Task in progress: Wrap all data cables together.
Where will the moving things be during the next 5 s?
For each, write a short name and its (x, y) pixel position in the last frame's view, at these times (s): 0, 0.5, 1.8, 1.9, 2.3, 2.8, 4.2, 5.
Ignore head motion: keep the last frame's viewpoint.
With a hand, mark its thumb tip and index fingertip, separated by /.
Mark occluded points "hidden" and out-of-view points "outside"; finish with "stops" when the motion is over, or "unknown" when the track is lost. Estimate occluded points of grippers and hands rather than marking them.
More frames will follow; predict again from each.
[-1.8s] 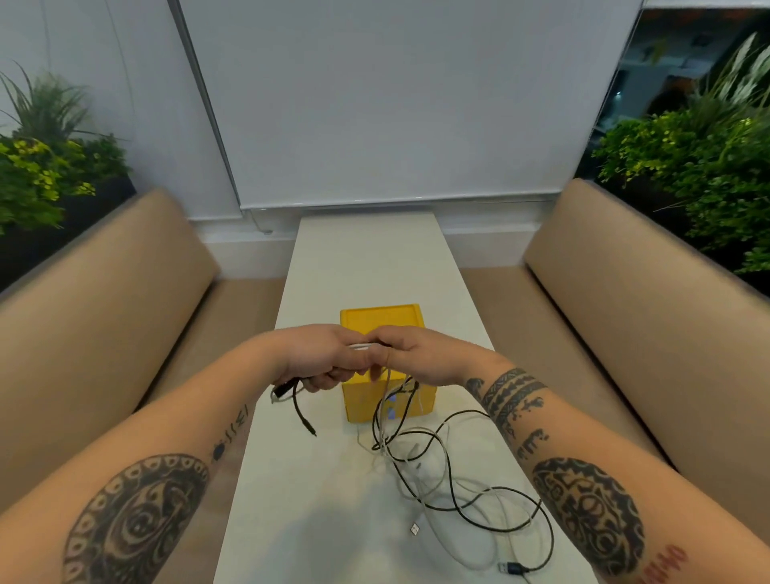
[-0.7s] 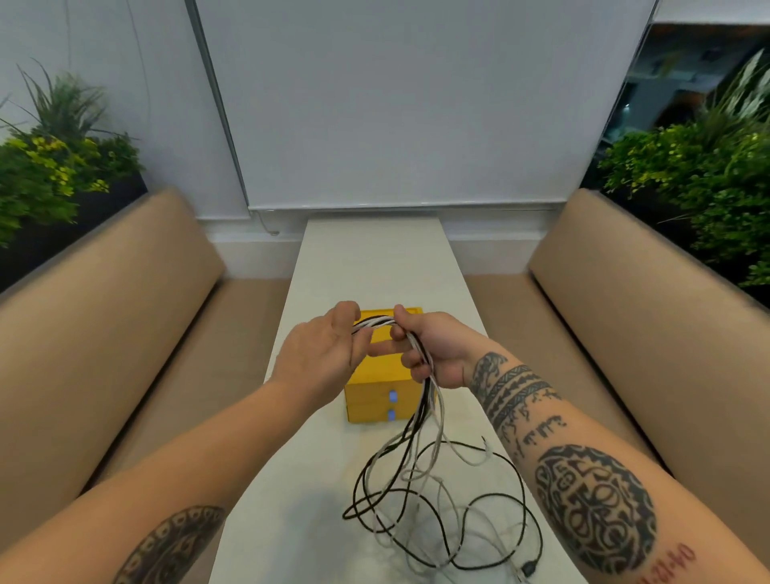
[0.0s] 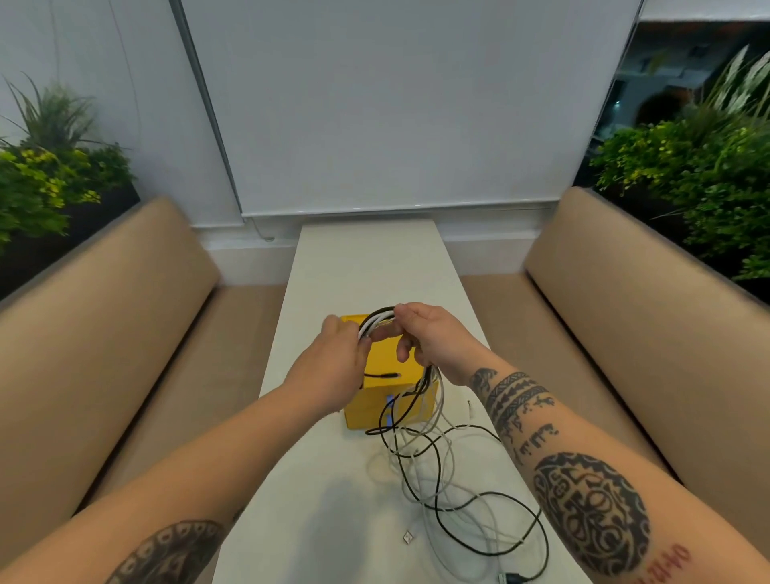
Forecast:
bundle of black and white data cables: (421, 397) (422, 395) (425, 417) (429, 415) (428, 409) (432, 377) (363, 304) (378, 321)
left hand: (366, 338)/(358, 347) (368, 321)/(376, 341) (355, 340)/(371, 329) (360, 341)/(382, 327) (393, 380)/(393, 380) (374, 302)/(386, 308) (353, 263)/(337, 273) (341, 294)/(364, 304)
right hand: (395, 305)/(387, 327) (398, 303)/(399, 328) (396, 319)/(401, 344) (398, 313)/(404, 340) (388, 305)/(406, 336) (399, 256)/(402, 288) (355, 304)/(372, 305) (380, 296)/(381, 307)

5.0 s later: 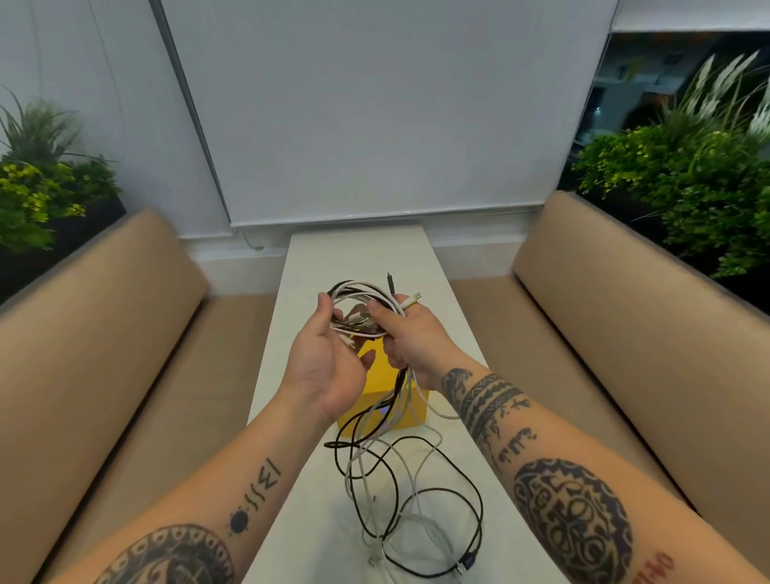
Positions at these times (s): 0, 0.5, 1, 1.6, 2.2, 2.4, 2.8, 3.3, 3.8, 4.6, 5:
bundle of black and white data cables: (367, 328) (350, 328) (380, 349) (389, 424) (375, 408) (363, 391) (367, 340) (378, 337) (366, 317) (372, 330) (373, 321)
left hand: (330, 301)/(353, 310) (307, 299)/(343, 309) (339, 311)/(361, 329) (408, 350)/(402, 404) (379, 335)/(383, 359) (368, 329)/(373, 347) (336, 325)/(343, 338) (331, 316)/(348, 330) (325, 292)/(339, 306) (314, 297)/(336, 302) (324, 307)/(346, 310)
right hand: (369, 302)/(370, 313) (353, 308)/(347, 316) (367, 338)/(369, 344) (375, 418)/(393, 407) (361, 388)/(372, 350) (357, 373)/(374, 336) (402, 346)/(421, 361) (398, 345)/(402, 364) (384, 318)/(375, 354) (389, 322)/(388, 381) (386, 320)/(373, 346)

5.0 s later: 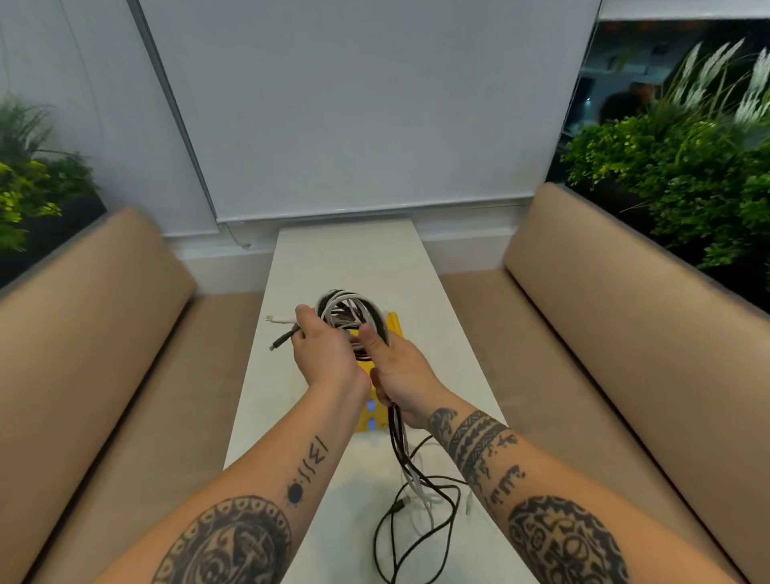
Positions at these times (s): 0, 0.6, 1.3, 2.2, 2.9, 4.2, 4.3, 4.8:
bundle of black and white data cables: (354, 320) (384, 371) (387, 404) (372, 358) (374, 342) (369, 367) (365, 365) (348, 341)
left hand: (302, 307)/(326, 310) (317, 314)/(356, 359) (394, 402)/(397, 397) (357, 325)/(351, 359) (358, 320)/(372, 333) (361, 326)/(367, 339) (355, 325)/(362, 338) (323, 309)/(333, 318)
right hand: (366, 319)/(355, 346) (385, 348)/(404, 367) (375, 380)/(405, 388) (395, 308)/(400, 324) (398, 320)/(387, 335) (402, 356)/(404, 352) (404, 348)/(409, 364) (428, 314)/(426, 347)

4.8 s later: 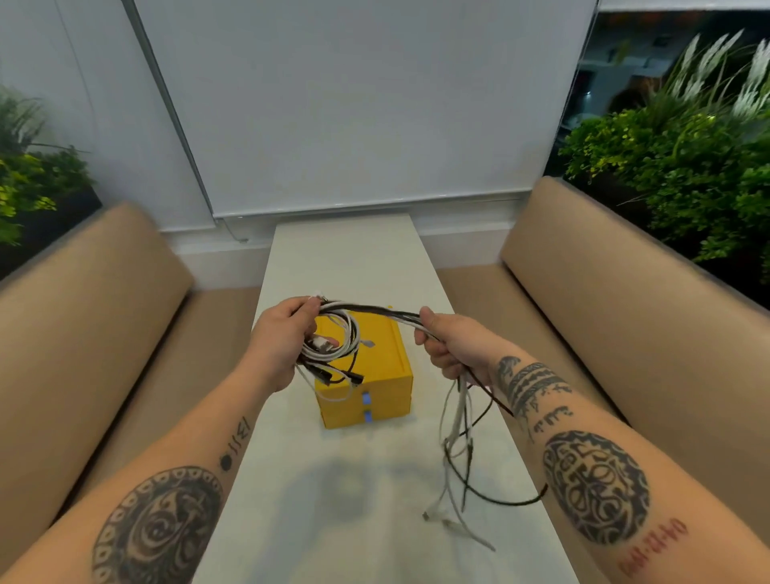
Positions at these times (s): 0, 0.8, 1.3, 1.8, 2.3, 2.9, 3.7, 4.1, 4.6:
bundle of black and white data cables: (343, 334) (361, 314) (364, 314) (374, 311) (364, 363) (379, 391) (362, 376) (335, 349) (359, 316)
left hand: (317, 303)/(327, 311) (323, 299)/(340, 294) (323, 307)/(326, 299) (343, 317)/(356, 319) (385, 332)/(349, 318) (394, 353)/(392, 335) (390, 319)/(364, 336) (339, 294)/(326, 316) (329, 262)/(330, 281)
right hand: (422, 307)/(420, 340) (393, 316)/(359, 348) (399, 309)/(368, 329) (377, 303)/(382, 302) (363, 345)/(352, 342) (371, 374)/(373, 349) (391, 376)/(391, 352) (417, 315)/(429, 345) unknown

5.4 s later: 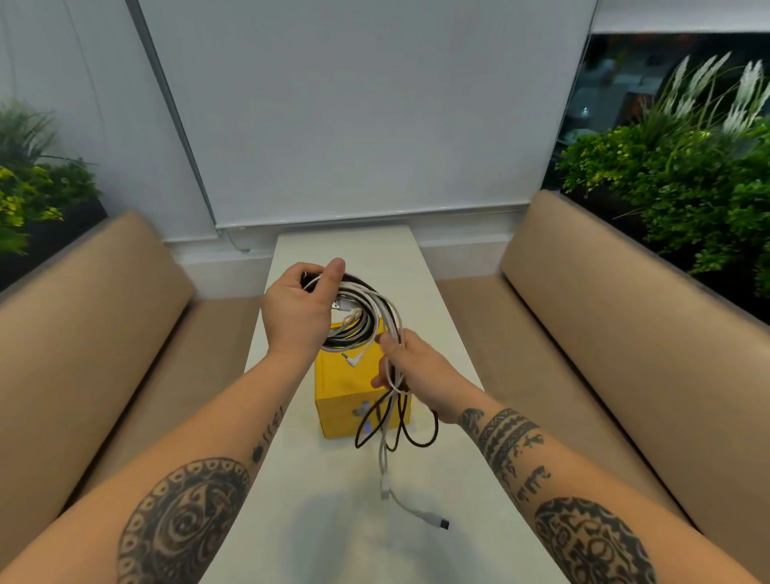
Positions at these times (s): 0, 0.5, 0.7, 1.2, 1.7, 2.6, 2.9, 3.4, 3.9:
bundle of black and white data cables: (354, 318) (346, 325) (349, 319) (331, 329) (350, 335) (346, 347) (326, 356) (337, 352) (374, 355)
left hand: (335, 257)/(330, 278) (324, 265)/(319, 287) (320, 254)/(316, 282) (293, 273)/(290, 300) (332, 276)/(321, 302) (326, 286)/(317, 315) (298, 303)/(290, 330) (319, 292)/(311, 322) (390, 300)/(371, 317)
right hand: (385, 331)/(375, 347) (402, 372)/(396, 363) (426, 372)/(426, 378) (518, 355)/(505, 365) (475, 318)/(460, 330) (403, 384)/(404, 387) (448, 353)/(440, 362) (462, 374)/(453, 382) (374, 386)/(384, 312)

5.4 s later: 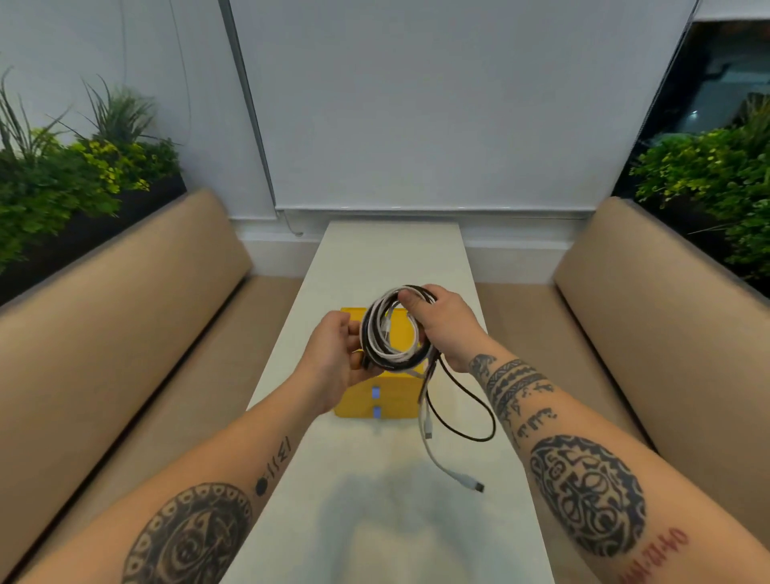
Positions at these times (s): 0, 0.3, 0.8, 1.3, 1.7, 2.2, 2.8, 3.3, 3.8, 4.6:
bundle of black and white data cables: (397, 331) (396, 346) (391, 330) (389, 307) (403, 328) (389, 390) (375, 365) (376, 366) (376, 359) (371, 359)
left hand: (355, 317)/(374, 333) (410, 314)/(397, 331) (383, 271)/(374, 303) (365, 256)/(370, 281) (372, 300)/(393, 312) (424, 360)/(409, 375) (393, 327)/(382, 339) (388, 340)/(380, 353) (388, 328)/(381, 336) (375, 326)/(371, 329)
right hand: (400, 289)/(403, 302) (383, 307)/(387, 318) (386, 322)/(381, 316) (387, 295)/(387, 295) (397, 301)/(407, 313) (377, 378)/(391, 370) (418, 394)/(402, 372) (414, 357)/(411, 358) (419, 354)/(417, 361) (417, 339)/(417, 353)

